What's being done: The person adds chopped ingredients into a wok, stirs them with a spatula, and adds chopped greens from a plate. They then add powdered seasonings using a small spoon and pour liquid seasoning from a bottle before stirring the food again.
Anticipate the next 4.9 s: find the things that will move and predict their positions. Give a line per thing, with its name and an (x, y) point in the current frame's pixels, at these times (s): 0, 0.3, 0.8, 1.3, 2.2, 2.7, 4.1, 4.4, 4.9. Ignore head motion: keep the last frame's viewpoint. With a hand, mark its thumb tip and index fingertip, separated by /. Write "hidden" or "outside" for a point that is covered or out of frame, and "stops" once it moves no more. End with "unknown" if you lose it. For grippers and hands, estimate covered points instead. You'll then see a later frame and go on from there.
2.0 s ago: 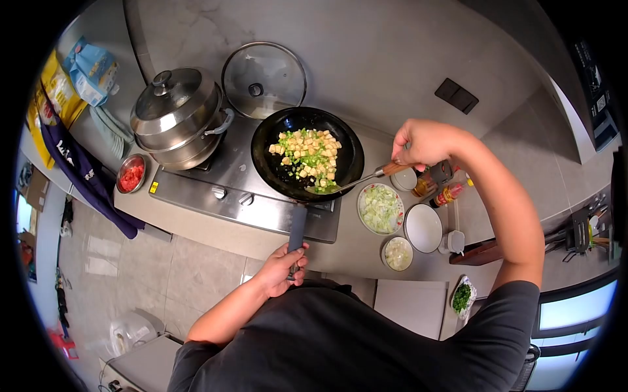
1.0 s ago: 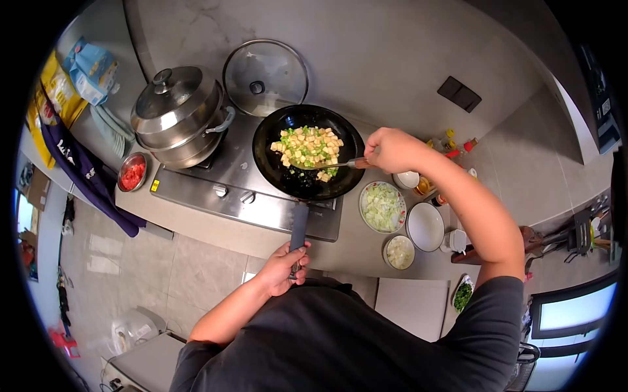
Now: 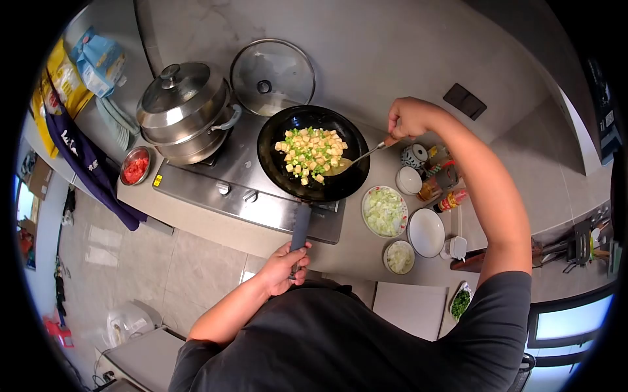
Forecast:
metal spatula with wooden handle: (368, 154) (378, 163) (366, 157) (375, 163) (363, 129) (365, 144) (360, 169) (384, 150) (354, 130)
right hand: (391, 143)/(399, 135) (404, 147)/(407, 139) (393, 148)/(399, 143) (399, 153)/(407, 144) (387, 124)/(392, 117) (411, 148)/(406, 137) (396, 183)/(384, 193) (426, 161)/(428, 162) (388, 135)/(385, 129)

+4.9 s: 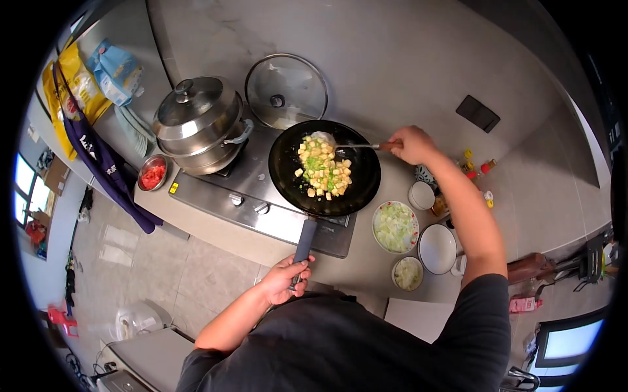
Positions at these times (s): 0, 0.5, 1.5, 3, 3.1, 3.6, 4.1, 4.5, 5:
metal spatula with wooden handle: (361, 146) (389, 153) (362, 181) (349, 145) (344, 149) (388, 148) (375, 196) (346, 184) (384, 171)
right hand: (395, 151)/(393, 144) (436, 159)/(427, 151) (396, 196)/(387, 204) (386, 147)/(381, 141) (387, 153)/(377, 148) (426, 157)/(417, 152) (416, 179)/(417, 181) (381, 196)/(377, 200) (423, 187)/(422, 194)

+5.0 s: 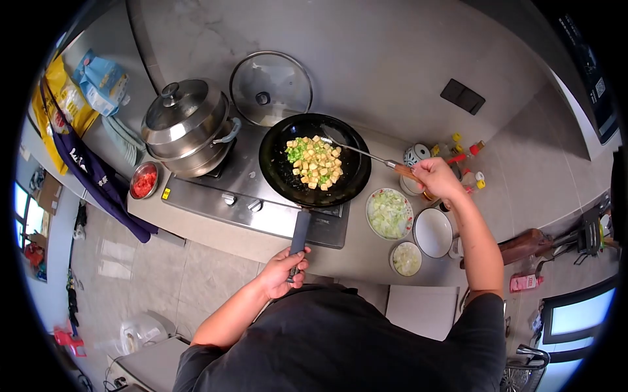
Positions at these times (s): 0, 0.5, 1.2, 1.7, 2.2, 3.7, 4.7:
metal spatula with wooden handle: (373, 157) (366, 135) (363, 152) (370, 139) (346, 167) (343, 154) (352, 157)
right hand: (414, 170)/(413, 177) (402, 152)/(397, 140) (399, 170)/(392, 160) (409, 163)/(403, 150) (389, 179)/(380, 172) (394, 166)/(375, 158) (400, 164)/(384, 160)

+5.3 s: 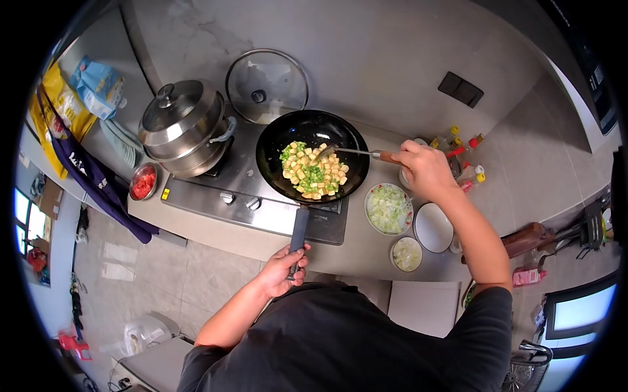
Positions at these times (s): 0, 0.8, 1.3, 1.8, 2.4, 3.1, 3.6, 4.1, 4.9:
metal spatula with wooden handle: (363, 153) (349, 161) (340, 180) (332, 188) stops
white lidded seasoning container: (456, 244) (456, 244) (456, 244) (456, 244) (483, 247) (469, 257) (456, 259) stops
left hand: (301, 251)/(307, 248) (299, 251)/(308, 247) (295, 257)/(305, 248) (277, 256)/(300, 260) (356, 281)/(358, 286) (436, 285)/(436, 283) (439, 292)/(440, 290) (430, 296)/(430, 294) (373, 287)/(375, 286)
right hand: (408, 165)/(397, 157) (376, 185)/(372, 172) (356, 215)/(362, 202) (356, 233)/(372, 220) (469, 245)/(474, 230) (466, 268)/(469, 248) (485, 303)/(487, 302) (474, 314)/(471, 315) (471, 293)/(475, 288)

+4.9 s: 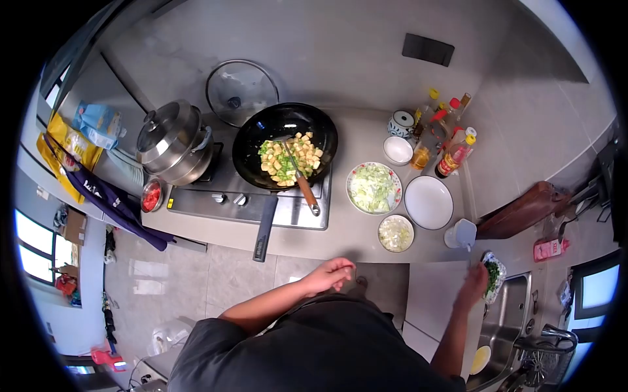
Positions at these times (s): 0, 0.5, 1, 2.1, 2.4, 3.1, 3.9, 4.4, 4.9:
metal spatula with wooden handle: (297, 172) (294, 168) (318, 118) (321, 104) (294, 116) (318, 97) (300, 152) (326, 122) (312, 104)
left hand: (348, 269)/(353, 268) (251, 232)/(273, 234) (262, 232)/(271, 231) stops
right hand: (472, 272)/(478, 266) (312, 207)/(303, 178) (344, 110)/(349, 111) (340, 95)/(347, 87) (321, 108)/(325, 102) (334, 85)/(342, 76) (329, 147)/(329, 160) (363, 114)/(371, 123) (328, 91)/(336, 85)

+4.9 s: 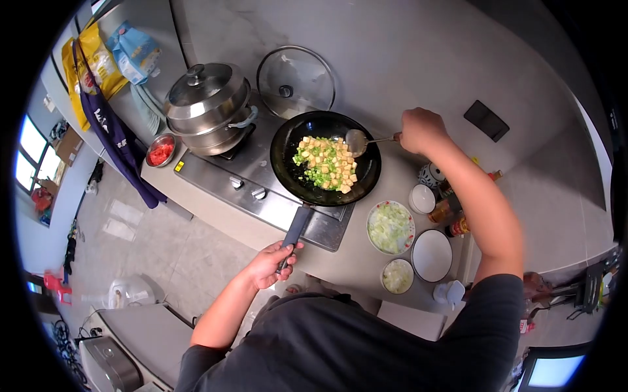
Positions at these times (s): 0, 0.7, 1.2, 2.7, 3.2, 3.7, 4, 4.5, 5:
metal spatula with wooden handle: (383, 139) (384, 130) (388, 170) (376, 154) (330, 175) (323, 199) stops
left hand: (291, 246)/(300, 246) (290, 246)/(300, 246) (290, 246)/(300, 247) (292, 247)/(303, 249) (292, 246)/(303, 249) (290, 247)/(302, 248) (279, 245)/(298, 252) (334, 305)/(336, 306) (357, 328)/(365, 322)
right hand: (405, 135)/(413, 132) (417, 130)/(416, 124) (415, 152)/(429, 147) (405, 181)/(405, 168) (341, 207)/(338, 196) (346, 268)/(361, 248) (435, 334)/(435, 332) (454, 352)/(451, 351) (465, 349)/(466, 348)

